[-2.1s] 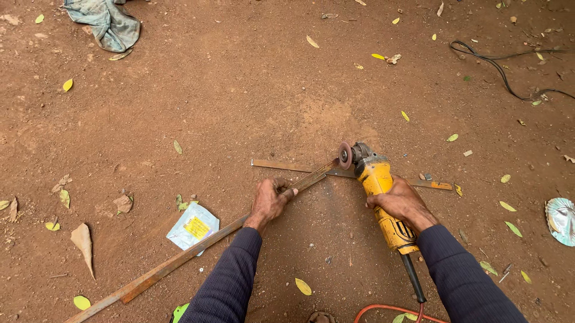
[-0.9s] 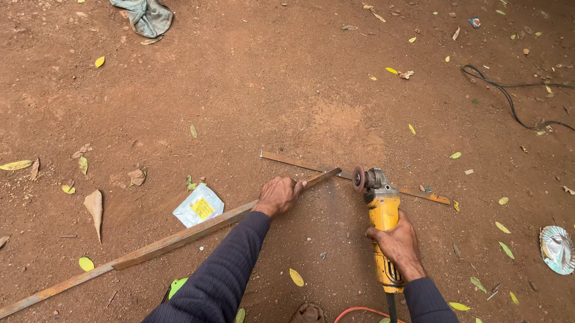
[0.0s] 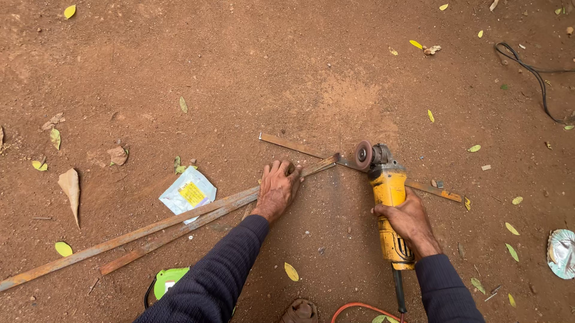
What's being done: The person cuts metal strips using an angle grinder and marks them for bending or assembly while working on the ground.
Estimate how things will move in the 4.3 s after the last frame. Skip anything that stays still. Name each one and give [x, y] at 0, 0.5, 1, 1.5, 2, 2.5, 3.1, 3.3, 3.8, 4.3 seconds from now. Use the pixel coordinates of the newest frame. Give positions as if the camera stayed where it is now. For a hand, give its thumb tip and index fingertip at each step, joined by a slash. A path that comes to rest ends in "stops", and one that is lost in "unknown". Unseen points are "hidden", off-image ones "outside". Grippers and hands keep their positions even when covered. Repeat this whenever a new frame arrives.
yellow angle grinder: [389, 191] [380, 186] [376, 179] [373, 179] [377, 175] [380, 166] [381, 162] stops
rusty metal strip with a darkened tip: [220, 213] [230, 204] [229, 205] [228, 204] [223, 203] [224, 202] [225, 196] stops
left hand: [299, 178]/[302, 166] [300, 176]/[295, 173] [299, 176]/[296, 174] [302, 173]/[297, 170] [298, 167]/[297, 166] [294, 169]/[298, 163] [299, 170]/[300, 165] stops
right hand: [376, 212]/[390, 196] [366, 207]/[381, 189] [366, 201]/[385, 176] [367, 203]/[391, 172] [368, 196]/[385, 175] [373, 188]/[386, 169] [374, 183]/[390, 163] [373, 187]/[389, 168] [374, 186]/[389, 165] [377, 184]/[390, 166]

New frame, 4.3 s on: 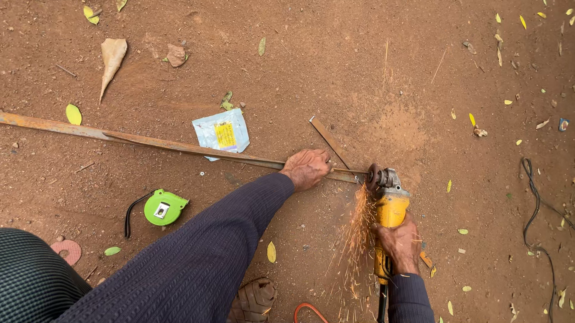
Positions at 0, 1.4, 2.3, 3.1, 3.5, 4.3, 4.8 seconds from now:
yellow angle grinder: [392, 211] [391, 212] [390, 240] [396, 288] [372, 269] [362, 253] [356, 245]
rusty metal strip with a darkened tip: [235, 155] [235, 155] [240, 149] [251, 187] [251, 164] [267, 159] [236, 153]
left hand: [317, 171]/[317, 169] [319, 174]/[317, 171] [321, 169]/[322, 168] [348, 199]/[313, 200] [335, 167]/[300, 171] [324, 159]/[295, 166] [313, 160]/[288, 159]
right hand: [376, 228]/[394, 219] [374, 229]/[394, 219] [372, 249]/[379, 243] [377, 289]/[383, 277] [352, 274]/[395, 264] [342, 260]/[372, 252] [335, 254]/[375, 248]

